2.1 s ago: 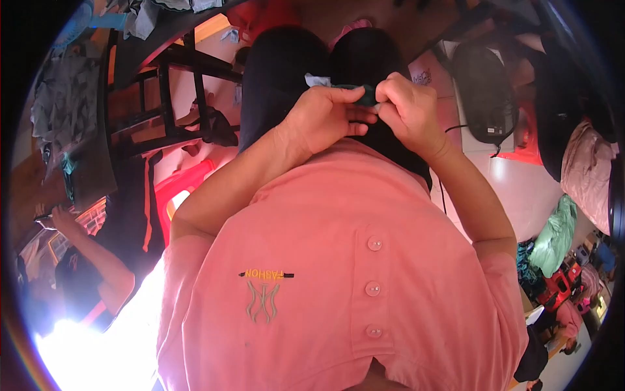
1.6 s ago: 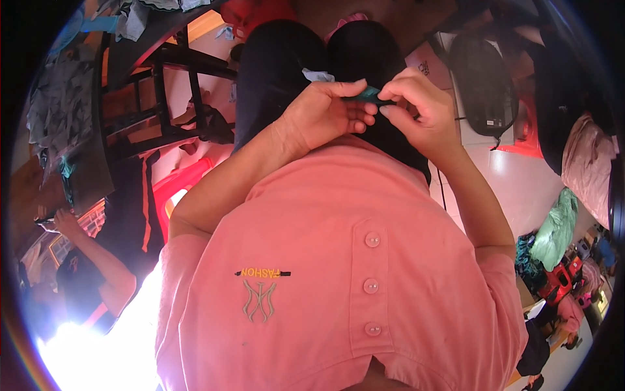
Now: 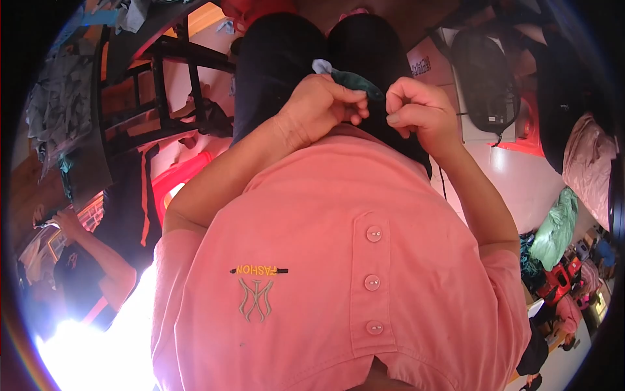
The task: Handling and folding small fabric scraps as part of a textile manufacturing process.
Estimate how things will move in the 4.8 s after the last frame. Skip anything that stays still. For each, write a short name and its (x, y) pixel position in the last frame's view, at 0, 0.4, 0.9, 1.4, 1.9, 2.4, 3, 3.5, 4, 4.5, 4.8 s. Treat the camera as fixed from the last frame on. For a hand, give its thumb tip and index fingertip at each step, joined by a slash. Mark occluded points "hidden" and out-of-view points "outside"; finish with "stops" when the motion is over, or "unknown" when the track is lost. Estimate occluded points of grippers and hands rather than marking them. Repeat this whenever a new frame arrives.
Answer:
dark green fabric piece with grey lining: (353, 82) (355, 83) (359, 86) (383, 106) (345, 71) (356, 90) (333, 69) (378, 71) (392, 89) (387, 92) (387, 95)
left hand: (365, 97)/(369, 102) (366, 96)/(370, 98) (371, 102)/(377, 103) (375, 102)/(379, 113) (329, 55)/(352, 79) (341, 78)/(352, 93) (300, 42)/(338, 63) (319, 65)/(341, 82) (386, 68)/(384, 77) (373, 83)/(373, 85) (373, 85)/(373, 86)
right hand: (392, 118)/(398, 111) (388, 105)/(395, 98) (391, 105)/(397, 100) (422, 134)/(419, 131) (448, 113)/(443, 107) (564, 233)/(546, 219) (384, 49)/(369, 70) (403, 57)/(400, 72) (400, 87)/(411, 94) (400, 103)/(413, 104) (402, 107)/(417, 102)

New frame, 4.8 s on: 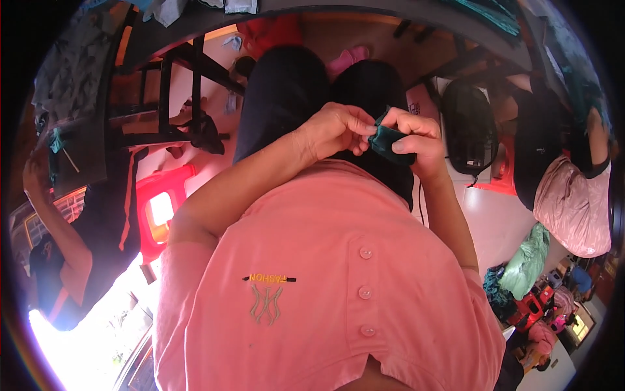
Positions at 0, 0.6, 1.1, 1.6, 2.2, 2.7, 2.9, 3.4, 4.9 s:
dark green fabric piece with grey lining: (385, 138) (369, 131) (377, 123) (383, 127) (384, 116) (386, 123) (390, 119) (401, 119) (378, 107)
left hand: (374, 127)/(372, 128) (362, 121)/(369, 112) (371, 117)/(376, 103) (379, 123)/(383, 110) (375, 122)/(381, 109) (377, 127)/(389, 116) (380, 124)/(388, 115) (386, 125)/(400, 118) (371, 111)/(381, 102)
right hand: (397, 150)/(410, 146) (381, 153)/(401, 150) (388, 105)/(388, 115) (400, 102)/(402, 111) (408, 107)/(409, 114) (418, 105)/(418, 113) (420, 109)/(420, 116) (428, 108)/(428, 117) (384, 118)/(389, 116)

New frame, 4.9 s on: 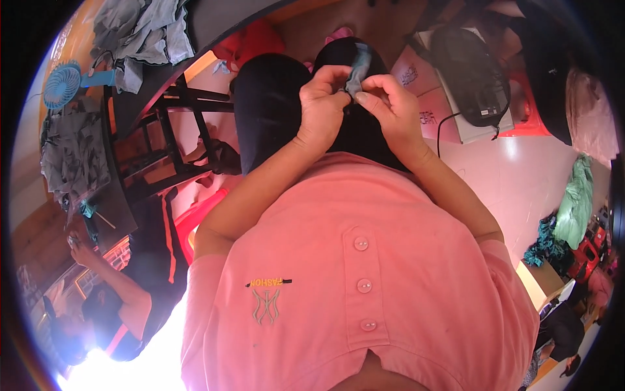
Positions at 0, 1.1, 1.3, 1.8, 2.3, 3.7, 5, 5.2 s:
dark green fabric piece with grey lining: (353, 86) (354, 107) (352, 110) (351, 108) (354, 111) stops
left hand: (349, 93)/(355, 80) (349, 111)/(354, 101) (352, 112)/(362, 102) (347, 106)/(357, 96) (349, 110)/(359, 103) (352, 111)/(362, 105) stops
right hand: (361, 95)/(367, 91) (361, 119)/(365, 120) (357, 124)/(361, 124) (361, 105)/(363, 101) (367, 108)/(371, 104) (369, 107)/(369, 102) (372, 113)/(369, 106) (369, 113)/(366, 107)

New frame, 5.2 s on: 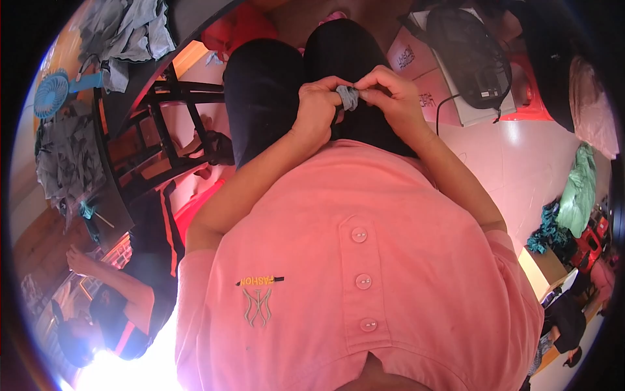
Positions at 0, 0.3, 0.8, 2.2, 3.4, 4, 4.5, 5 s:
dark green fabric piece with grey lining: (347, 99) (344, 84) (331, 95) (333, 94) (312, 94) (280, 82) (312, 86) (346, 95)
left hand: (344, 99)/(355, 93) (340, 85)/(348, 79) (329, 90)/(329, 83) (335, 97)/(351, 149) (276, 84)/(333, 139) (253, 93)/(310, 118) (285, 76)/(345, 122) (329, 95)/(361, 147)
right hand: (363, 96)/(360, 90) (347, 95)/(342, 75) (344, 79)/(338, 64) (286, 81)/(290, 80) (338, 78)/(325, 72) (343, 104)/(334, 97) (345, 74)/(327, 64) (360, 91)/(353, 86)

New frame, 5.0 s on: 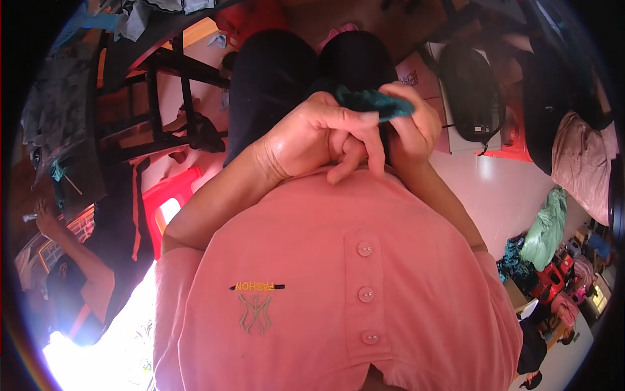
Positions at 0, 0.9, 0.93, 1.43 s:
dark green fabric piece with grey lining: (373, 104) (332, 88) (328, 89) (334, 90)
left hand: (363, 99)/(378, 155) (338, 83)/(354, 106) (335, 82)/(351, 105) (344, 87)/(358, 110)
right hand: (383, 103)/(377, 97) (380, 127)/(384, 122) (380, 135)/(384, 129) (367, 110)/(371, 103)

